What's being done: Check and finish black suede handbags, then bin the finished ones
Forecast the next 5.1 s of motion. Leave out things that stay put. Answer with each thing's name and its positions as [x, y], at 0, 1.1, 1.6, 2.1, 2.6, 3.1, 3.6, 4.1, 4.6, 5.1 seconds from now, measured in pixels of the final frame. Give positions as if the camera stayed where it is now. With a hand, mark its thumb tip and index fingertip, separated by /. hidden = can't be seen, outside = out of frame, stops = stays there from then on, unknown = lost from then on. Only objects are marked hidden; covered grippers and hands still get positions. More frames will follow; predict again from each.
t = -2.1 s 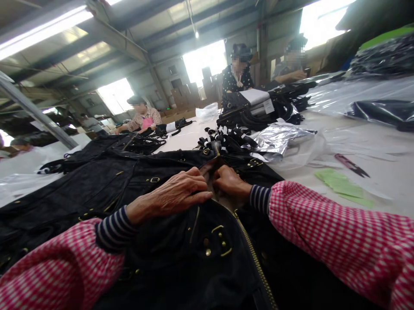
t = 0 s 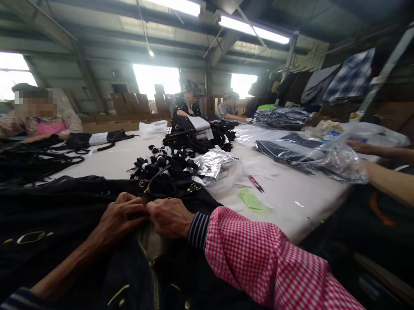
black suede handbag with gold zipper: [146, 254] hidden hidden [156, 253] [154, 281] [153, 279] [151, 277] [152, 249] [149, 242] [159, 266]
coiled black strap with white band: hidden hidden hidden hidden hidden hidden hidden hidden [181, 159] [211, 196]
right hand: [151, 223]/[148, 216] [253, 169]/[252, 167] [251, 171]/[250, 176] [283, 203]/[292, 211] [187, 223]/[195, 231] [196, 233]/[207, 238] [156, 239]/[157, 242] [181, 167]/[184, 170] [186, 163]/[186, 163] [204, 199]/[215, 202]

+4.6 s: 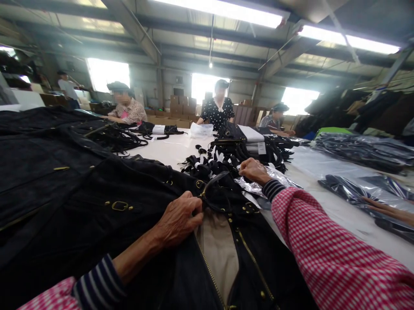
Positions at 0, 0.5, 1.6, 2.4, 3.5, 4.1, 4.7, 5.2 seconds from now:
black suede handbag with gold zipper: [204, 254] [209, 290] outside outside outside [193, 251] [191, 269] outside
coiled black strap with white band: [237, 168] [316, 244] [276, 281] [263, 290] [267, 287] [254, 275] [250, 275] [257, 286]
right hand: [241, 174]/[241, 174] [308, 246]/[318, 254] [268, 245]/[276, 259] [249, 274]/[246, 267] [247, 241]/[252, 251] [247, 250]/[251, 259] [243, 248]/[244, 262] [246, 243]/[249, 252]

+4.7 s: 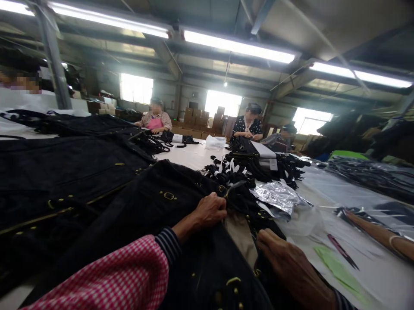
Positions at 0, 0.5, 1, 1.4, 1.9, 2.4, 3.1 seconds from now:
black suede handbag with gold zipper: [217, 254] [226, 279] [229, 276] [229, 273] [221, 267] [222, 270] [225, 270]
coiled black strap with white band: [267, 263] [272, 273] [274, 265] [283, 246] [258, 243] [258, 244] [251, 247]
right hand: [261, 241]/[261, 253] [263, 239]/[265, 247] [265, 234]/[268, 242] [254, 216]/[260, 225] [234, 226]/[243, 231] [232, 227]/[243, 228] [228, 224]/[232, 230]

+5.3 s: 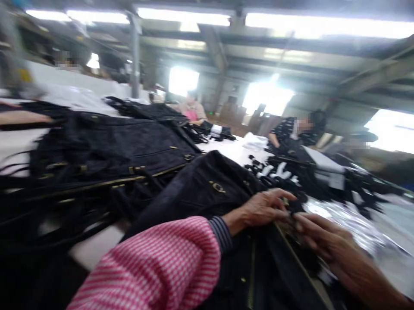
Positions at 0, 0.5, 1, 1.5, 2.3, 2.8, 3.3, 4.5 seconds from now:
black suede handbag with gold zipper: [249, 241] [264, 220] [264, 220] [264, 220] [264, 220] [264, 220] [308, 296] [350, 267]
coiled black strap with white band: [314, 258] [314, 261] [311, 261] [308, 260] [302, 250] [303, 258] [327, 267] hidden
left hand: [289, 215]/[290, 199] [298, 229]/[304, 215] [292, 228]/[301, 218] [287, 227]/[295, 222] [288, 231]/[289, 227] [287, 230]/[286, 229] [296, 231]/[311, 245] [340, 224]/[329, 245]
right hand: [296, 215]/[293, 219] [307, 221]/[299, 226] [301, 224]/[294, 229] [303, 223]/[301, 232] [303, 223]/[299, 232] [303, 230]/[302, 236] [336, 239]/[327, 238] [390, 268]/[398, 282]

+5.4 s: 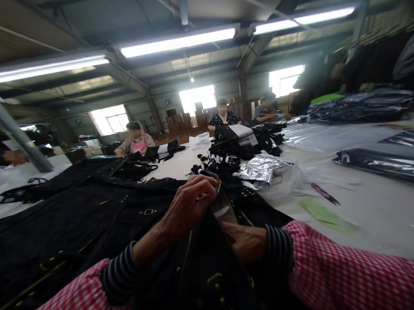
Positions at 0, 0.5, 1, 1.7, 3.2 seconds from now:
black suede handbag with gold zipper: [210, 254] [223, 241] [215, 210] [228, 245] [206, 256]
left hand: [208, 196]/[214, 201] [217, 186]/[213, 196] [218, 179]/[216, 182] [216, 176]/[213, 183] outside/[262, 290]
right hand: [212, 273]/[205, 263] [234, 189]/[234, 188] [226, 187]/[224, 190] [241, 217]/[234, 219] [273, 295]/[256, 278]

